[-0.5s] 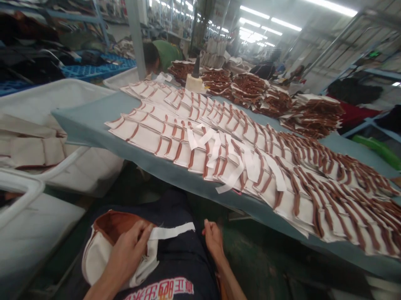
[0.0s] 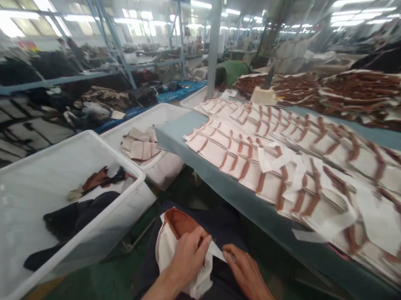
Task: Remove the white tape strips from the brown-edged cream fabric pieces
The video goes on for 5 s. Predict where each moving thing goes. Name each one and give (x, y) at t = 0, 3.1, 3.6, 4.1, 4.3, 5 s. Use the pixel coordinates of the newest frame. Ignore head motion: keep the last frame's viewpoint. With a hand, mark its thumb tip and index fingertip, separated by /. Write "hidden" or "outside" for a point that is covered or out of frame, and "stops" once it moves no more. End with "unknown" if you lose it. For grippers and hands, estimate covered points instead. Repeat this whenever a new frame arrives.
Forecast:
white tape strip: (217, 252) (177, 123) (216, 115) (199, 126) (189, 149) (181, 195)
brown-edged cream fabric piece: (177, 243) hidden hidden hidden (181, 185) (176, 233)
right hand: (225, 252)/(222, 254) (179, 118)/(183, 118) (210, 89)/(208, 98) (199, 85)/(182, 105) (195, 88)/(171, 120) (193, 115)/(183, 145)

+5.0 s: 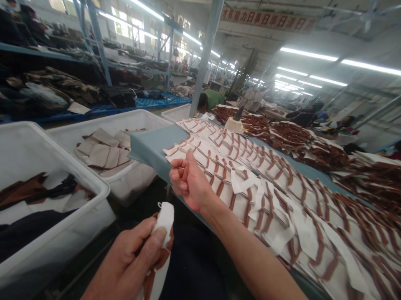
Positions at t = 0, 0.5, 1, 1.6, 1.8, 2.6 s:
white tape strip: (165, 220) (168, 219) (165, 248) (168, 255) (183, 242) (248, 265)
brown-edged cream fabric piece: (157, 267) (159, 275) (151, 286) (154, 283) (167, 276) (207, 255)
left hand: (166, 229)/(164, 254) (173, 238)/(167, 266) (162, 257)/(156, 288) (167, 256)/(154, 284) unknown
right hand: (187, 140)/(173, 166) (166, 225)/(160, 231) (165, 220)/(157, 237) (197, 209)/(189, 231) (182, 257)/(180, 252) (298, 241)/(268, 244)

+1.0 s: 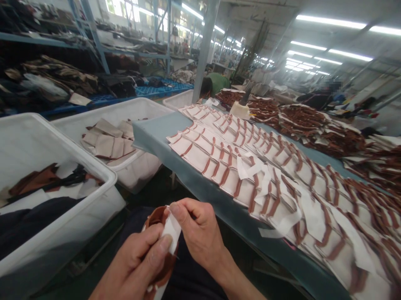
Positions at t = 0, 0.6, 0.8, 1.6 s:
white tape strip: (172, 229) (175, 235) (189, 223) (254, 245)
brown-edged cream fabric piece: (160, 262) (162, 259) (175, 254) (213, 236)
right hand: (170, 203)/(163, 219) (202, 192)/(195, 214) (189, 237)/(186, 233) (311, 222)/(275, 226)

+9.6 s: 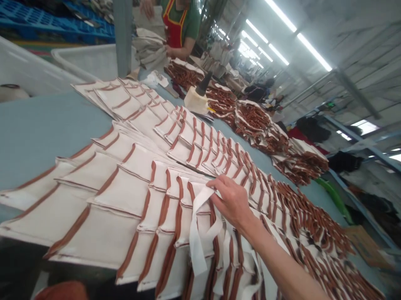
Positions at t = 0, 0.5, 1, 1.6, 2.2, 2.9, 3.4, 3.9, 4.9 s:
white tape strip: (195, 218) (201, 244) hidden hidden hidden hidden hidden hidden hidden
right hand: (214, 192)/(207, 190) (206, 215)/(193, 213) unknown

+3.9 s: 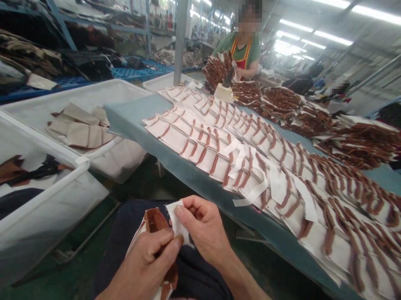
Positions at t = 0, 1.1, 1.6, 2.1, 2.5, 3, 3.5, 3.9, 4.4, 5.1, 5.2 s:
white tape strip: (178, 222) (186, 216) (189, 219) (193, 222) (199, 246) (195, 240) (187, 229) (175, 219) (182, 226) (178, 201) (180, 198)
brown-edged cream fabric piece: (157, 254) (160, 238) (172, 246) (187, 256) (181, 266) (170, 275) (167, 270) (165, 264) (155, 270) (165, 264) (177, 267)
left hand: (181, 235)/(168, 271) (181, 232)/(172, 259) unknown
right hand: (170, 209)/(171, 214) (184, 198)/(178, 206) unknown

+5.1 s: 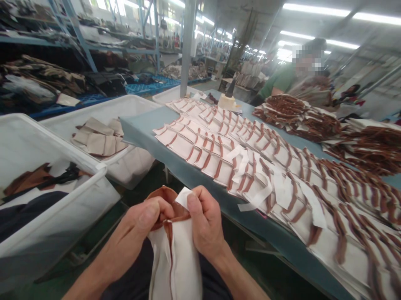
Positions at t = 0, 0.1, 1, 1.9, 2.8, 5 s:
white tape strip: (184, 198) (186, 195) (189, 226) (182, 229) (188, 227) hidden
brown-edged cream fabric piece: (174, 248) (184, 251) (177, 242) (163, 234) (168, 228) (170, 260)
left hand: (162, 202)/(167, 227) (176, 218)/(172, 231) (182, 215)/(179, 238) (175, 219)/(172, 242) (180, 226)/(184, 230) (174, 235)/(167, 250)
right hand: (188, 194)/(188, 208) (189, 189)/(192, 205) (187, 226)/(187, 239) (181, 225)/(184, 238) (183, 221)/(187, 233) (181, 224)/(181, 237)

